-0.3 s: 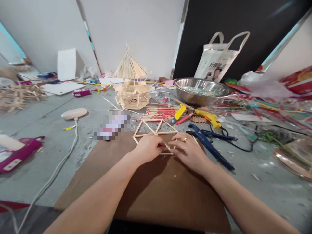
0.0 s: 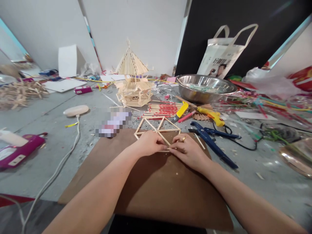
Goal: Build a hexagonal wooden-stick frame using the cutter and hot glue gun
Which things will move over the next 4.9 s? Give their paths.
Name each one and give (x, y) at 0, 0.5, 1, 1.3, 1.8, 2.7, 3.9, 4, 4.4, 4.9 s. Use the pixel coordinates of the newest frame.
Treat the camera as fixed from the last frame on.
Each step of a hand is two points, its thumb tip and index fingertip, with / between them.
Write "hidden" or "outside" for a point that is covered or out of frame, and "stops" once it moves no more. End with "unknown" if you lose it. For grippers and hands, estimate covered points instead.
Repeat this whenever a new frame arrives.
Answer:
left hand: (166, 148)/(164, 150) (162, 150)/(159, 150) (163, 152)/(159, 150) (163, 152)/(158, 150) (159, 151)/(159, 151) (159, 146)/(158, 148) (158, 152)/(159, 151) stops
right hand: (172, 149)/(170, 150) (171, 151)/(169, 149) (172, 150)/(171, 151) (173, 150)/(172, 152) (176, 150)/(173, 150) (175, 149)/(173, 151) (176, 150)/(172, 150) (177, 150)/(172, 150) (179, 149)/(175, 149) (175, 148)/(173, 150)

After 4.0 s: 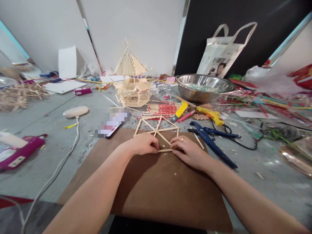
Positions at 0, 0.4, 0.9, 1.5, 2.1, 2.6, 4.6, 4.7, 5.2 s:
yellow hot glue gun: (211, 114) (211, 114) (211, 114) (211, 114) (211, 114) (211, 114) (212, 113) (216, 110) (199, 128)
short wooden stick: (164, 151) (164, 151) (164, 150) (163, 151) (163, 150) (164, 150) (151, 116) (147, 114) (137, 111)
left hand: (157, 152)/(158, 151) (157, 151)/(158, 151) (157, 151)/(158, 151) (157, 151)/(157, 151) (157, 151)/(157, 151) (157, 151)/(158, 151) (151, 122)/(151, 124) (148, 119)/(148, 122) (140, 114)/(138, 119)
right hand: (175, 150)/(171, 150) (178, 149)/(174, 149) (174, 148)/(172, 150) (172, 149)/(171, 150) (171, 148)/(170, 149) (175, 148)/(171, 147) (210, 114)/(215, 118) (214, 112)/(219, 115) (196, 144)/(194, 138)

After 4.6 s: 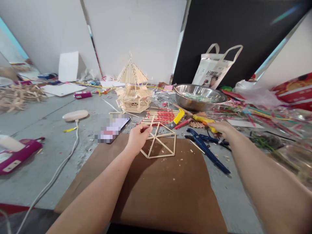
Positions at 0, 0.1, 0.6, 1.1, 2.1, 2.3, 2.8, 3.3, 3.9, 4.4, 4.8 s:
yellow hot glue gun: (206, 121) (210, 119) (196, 136) (178, 149) (172, 153) (172, 153) (172, 153) (172, 153) (174, 152) (176, 151) (179, 150)
short wooden stick: (152, 123) (148, 120) (138, 118) (143, 120) (151, 124) (152, 125) (154, 126) stops
left hand: (152, 128)/(151, 130) (149, 125)/(148, 128) (141, 121)/(139, 125) (145, 123)/(144, 126) (152, 129)/(151, 131) (153, 130)/(152, 133) (154, 132)/(153, 135) stops
right hand: (205, 122)/(209, 126) (208, 121)/(213, 123) (193, 150)/(191, 145) (180, 160)/(178, 157) (173, 161)/(169, 154) (173, 161)/(169, 154) (173, 161)/(169, 154) (173, 162)/(169, 154) (176, 160)/(172, 155) (178, 159)/(174, 153) (181, 159)/(177, 155)

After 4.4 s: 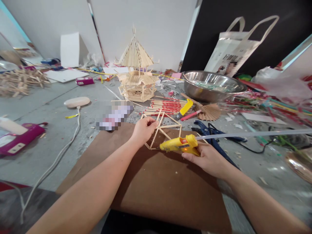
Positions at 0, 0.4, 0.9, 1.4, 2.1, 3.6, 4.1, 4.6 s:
yellow hot glue gun: (182, 144) (185, 143) (189, 143) (192, 143) (195, 142) (201, 141) (203, 141) (204, 141)
right hand: (183, 153)/(179, 146) (186, 152)/(182, 148) (189, 151)/(185, 146) (193, 151)/(188, 147) (196, 152)/(195, 151) (202, 151)/(200, 149) (205, 152)/(206, 153) (206, 151)/(208, 153)

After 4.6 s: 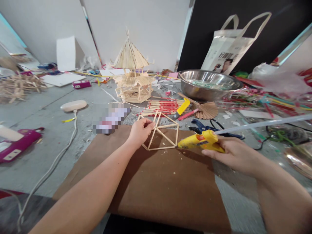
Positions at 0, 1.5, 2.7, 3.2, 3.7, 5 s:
yellow hot glue gun: (201, 140) (214, 114) (218, 119) stops
short wooden stick: (155, 118) (167, 146) (166, 146) (167, 146) (163, 146) (167, 146)
left hand: (155, 123)/(153, 127) (162, 146)/(162, 147) (161, 146)/(160, 147) (161, 146)/(162, 144) (157, 145)/(161, 143) (167, 148)/(162, 145)
right hand: (203, 150)/(205, 152) (213, 113)/(220, 115) (175, 144)/(172, 146) stops

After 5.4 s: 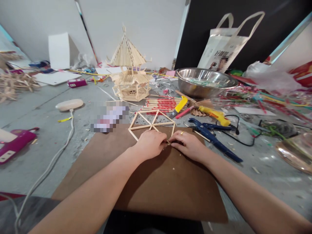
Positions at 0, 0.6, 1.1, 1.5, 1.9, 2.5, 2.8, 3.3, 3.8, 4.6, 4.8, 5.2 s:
hexagonal wooden-stick frame: (152, 125) (152, 125) (152, 125) (152, 125) (152, 125) (152, 126) (151, 126) (152, 125) (165, 125) (166, 125) (163, 126) (163, 126)
short wooden stick: hidden hidden hidden hidden hidden (160, 144) (157, 143) (155, 144) (154, 141) (152, 139) (149, 139) (145, 137)
left hand: (167, 144)/(164, 144) (166, 143)/(165, 145) (166, 143)/(166, 144) (166, 143)/(165, 144) (166, 143)/(165, 144) (161, 134)/(161, 137) (158, 131)/(157, 131) (150, 119)/(148, 124) (141, 113)/(141, 114) (142, 116)/(142, 114) (167, 133)/(169, 133) (186, 174)/(185, 158)
right hand: (173, 143)/(169, 143) (172, 144)/(168, 143) (170, 143)/(169, 145) (171, 143)/(169, 147) (171, 143)/(170, 147) (170, 143)/(167, 144) (171, 143)/(169, 141) (171, 141)/(168, 139) (167, 149)/(169, 148) (178, 145)/(177, 146) (173, 148)/(169, 147) (184, 134)/(178, 133)

